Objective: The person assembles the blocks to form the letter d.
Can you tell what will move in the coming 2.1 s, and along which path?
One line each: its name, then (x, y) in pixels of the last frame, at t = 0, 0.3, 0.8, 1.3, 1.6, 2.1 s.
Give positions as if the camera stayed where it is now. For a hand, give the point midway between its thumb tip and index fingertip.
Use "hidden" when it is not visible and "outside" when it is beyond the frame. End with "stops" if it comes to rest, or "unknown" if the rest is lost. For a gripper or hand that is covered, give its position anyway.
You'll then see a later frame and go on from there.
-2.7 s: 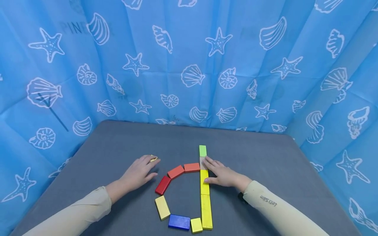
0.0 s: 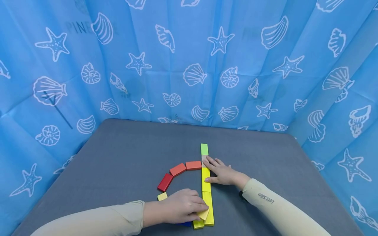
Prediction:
small pale yellow block: (203, 213) (215, 230) (215, 232) (217, 234) (216, 233) (213, 232)
left hand: (209, 216) (220, 232) (217, 235) outside outside unknown

